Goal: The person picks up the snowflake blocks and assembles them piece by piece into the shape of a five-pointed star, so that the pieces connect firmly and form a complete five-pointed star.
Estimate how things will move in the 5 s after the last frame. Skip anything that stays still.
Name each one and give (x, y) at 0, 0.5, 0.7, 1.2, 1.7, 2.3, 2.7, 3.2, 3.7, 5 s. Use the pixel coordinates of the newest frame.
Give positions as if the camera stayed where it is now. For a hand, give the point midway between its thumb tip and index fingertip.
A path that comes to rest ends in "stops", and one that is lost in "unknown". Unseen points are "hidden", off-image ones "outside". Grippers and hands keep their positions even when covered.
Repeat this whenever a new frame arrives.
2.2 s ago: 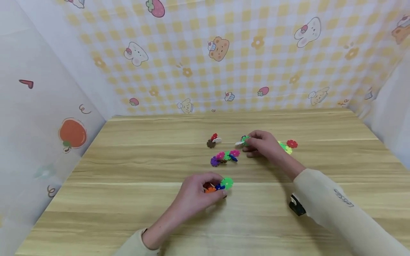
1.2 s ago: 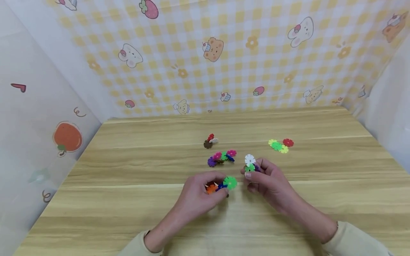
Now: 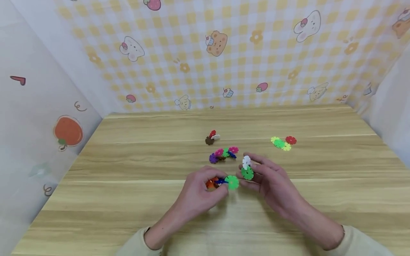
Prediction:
snowflake block assembly with orange, brown, blue and green end: (222, 182) (222, 183) (222, 182) (222, 181) (219, 181) (221, 183) (220, 187) (219, 192) (225, 198) (222, 202)
white, green and purple snowflake cluster: (247, 169) (243, 164) (244, 168) (245, 168) (243, 171) (245, 175) (241, 178) (240, 182) (237, 183) (228, 174)
left hand: (227, 185) (229, 185) (229, 184) (229, 183) (229, 182) (230, 184) (233, 188) (237, 187) (238, 192) (230, 183)
right hand: (243, 160) (242, 164) (245, 168) (244, 169) (238, 175) (239, 178) (237, 183) (235, 185) (238, 181) (290, 144)

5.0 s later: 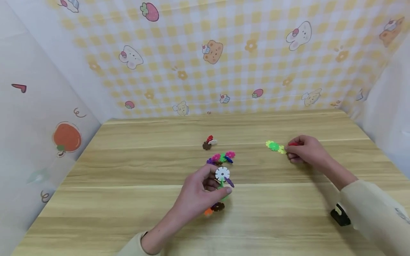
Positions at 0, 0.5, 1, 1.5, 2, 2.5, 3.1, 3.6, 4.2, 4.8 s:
snowflake block assembly with orange, brown, blue and green end: (218, 205) (222, 202) (226, 198) (227, 200) (224, 197) (228, 204) (227, 209) (224, 213) (216, 209) (213, 209)
white, green and purple snowflake cluster: (224, 178) (222, 177) (221, 178) (223, 179) (220, 176) (223, 181) (221, 184) (215, 190) (208, 187) (205, 186)
red snowflake block: (293, 144) (263, 165) (240, 180) (242, 181) (238, 179) (242, 184) (239, 187) (232, 191) (226, 189) (222, 188)
left hand: (226, 186) (224, 183) (226, 182) (229, 184) (226, 181) (230, 186) (228, 192) (227, 196) (219, 193) (216, 191)
right hand: (285, 148) (259, 163) (237, 182) (239, 185) (236, 182) (239, 188) (234, 192) (228, 195) (270, 166) (232, 150)

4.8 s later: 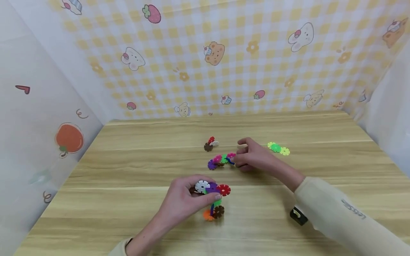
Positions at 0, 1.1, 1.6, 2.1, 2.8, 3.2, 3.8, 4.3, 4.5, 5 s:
snowflake block assembly with orange, brown, blue and green end: (215, 210) (215, 211) (217, 210) (219, 214) (218, 211) (220, 209) (219, 212) (217, 212) (220, 209) (220, 217)
red snowflake block: (224, 190) (220, 188) (222, 188) (226, 190) (224, 187) (225, 185) (223, 187) (222, 187) (220, 182) (218, 189)
green, blue and pink snowflake cluster: (229, 159) (243, 169) (245, 172) (240, 176) (244, 178) (242, 178) (241, 183) (240, 182) (238, 174) (236, 178)
left hand: (217, 193) (217, 192) (219, 194) (222, 195) (222, 192) (223, 191) (223, 194) (223, 194) (222, 189) (227, 192)
right hand: (234, 151) (238, 169) (243, 172) (235, 173) (239, 181) (237, 183) (238, 190) (234, 187) (230, 183) (230, 189)

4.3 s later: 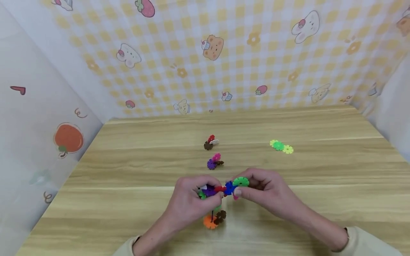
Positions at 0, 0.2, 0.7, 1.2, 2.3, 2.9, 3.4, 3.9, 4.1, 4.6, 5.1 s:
snowflake block assembly with orange, brown, blue and green end: (215, 216) (217, 212) (218, 222) (225, 226) (217, 232) (222, 232) (240, 215) (246, 204) (245, 204) (247, 208) (247, 208)
white, green and purple snowflake cluster: (206, 191) (205, 187) (205, 195) (210, 215) (202, 217) (201, 219) (213, 209) (223, 206) (225, 206) (224, 209) (226, 212)
red snowflake block: (220, 189) (218, 184) (216, 192) hidden (214, 209) (215, 210) (221, 199) (230, 198) (230, 198) (230, 199) hidden
green, blue and pink snowflake cluster: (236, 187) (234, 179) (232, 183) (227, 188) (219, 186) (219, 188) (217, 182) (221, 188) (222, 190) (220, 189) (215, 193)
green snowflake block: (279, 146) (279, 146) (279, 146) (279, 146) (279, 146) (272, 154) (241, 180) (238, 186) (238, 187) (234, 187) (230, 186)
left hand: (221, 197) (220, 191) (225, 194) (234, 193) (225, 198) (224, 200) (221, 187) (223, 194) (224, 195) (223, 197) (230, 197)
right hand: (232, 189) (228, 185) (228, 192) (226, 187) (282, 143) (272, 154) (244, 178) (242, 189) (243, 193) (239, 195) (234, 191)

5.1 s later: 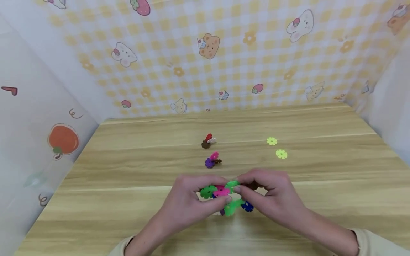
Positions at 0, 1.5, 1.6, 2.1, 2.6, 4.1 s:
snowflake block assembly with orange, brown, blue and green end: (247, 206) (212, 210) (213, 212) (216, 217) (220, 217) (229, 219)
white, green and purple snowflake cluster: (226, 210) (188, 218) (188, 218) (190, 220) (193, 218) (203, 221)
red snowflake block: hidden (187, 203) (187, 204) (191, 206) (196, 206) hidden
green, blue and pink snowflake cluster: (215, 192) (174, 188) (175, 189) (180, 191) (186, 191) (196, 199)
green snowflake block: (232, 186) (190, 186) (190, 187) (195, 190) (202, 190) (209, 196)
purple, pink and brown snowflake cluster: (213, 161) (212, 161) (212, 162) (233, 162) (232, 171) (229, 191)
left hand: (230, 196) (186, 190) (186, 192) (192, 195) (198, 196) (210, 204)
right hand: (234, 190) (214, 158) (212, 161) (229, 166) (227, 173) (220, 196)

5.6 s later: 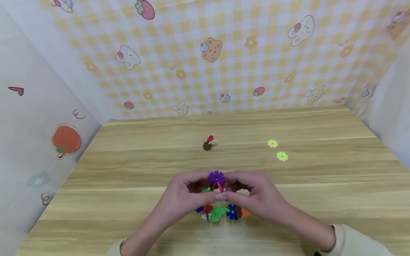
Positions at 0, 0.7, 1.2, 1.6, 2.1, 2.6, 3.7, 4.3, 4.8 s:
snowflake block assembly with orange, brown, blue and green end: (233, 212) (237, 217) (241, 210) (246, 208) (247, 203) (249, 191) (240, 200) (230, 206) (226, 203)
white, green and purple snowflake cluster: (210, 215) (214, 224) (220, 217) (226, 219) (229, 213) (236, 204) (233, 211) (219, 225) (216, 221)
red snowflake block: (208, 208) (209, 213) (213, 209) (219, 213) (221, 207) (227, 201) (222, 210) (208, 223) (205, 219)
green, blue and pink snowflake cluster: (199, 208) (199, 211) (203, 209) (206, 213) (209, 208) (214, 203) (206, 215) (191, 227) (188, 223)
green snowflake block: (206, 191) (212, 202) (213, 200) (214, 203) (215, 199) (219, 194) hidden (198, 215) (195, 210)
purple, pink and brown snowflake cluster: (217, 182) (217, 183) (214, 184) (211, 186) (210, 184) (211, 182) (200, 192) (187, 199) (184, 195)
yellow snowflake block: (282, 156) (282, 156) (278, 159) (261, 165) (232, 182) (230, 186) (217, 190) (204, 200) (201, 196)
left hand: (220, 190) (220, 192) (216, 189) (212, 191) (212, 189) (212, 187) (213, 198) (200, 205) (197, 201)
right hand: (216, 193) (283, 151) (275, 163) (258, 167) (233, 183) (232, 188) (221, 183) (229, 148) (213, 141)

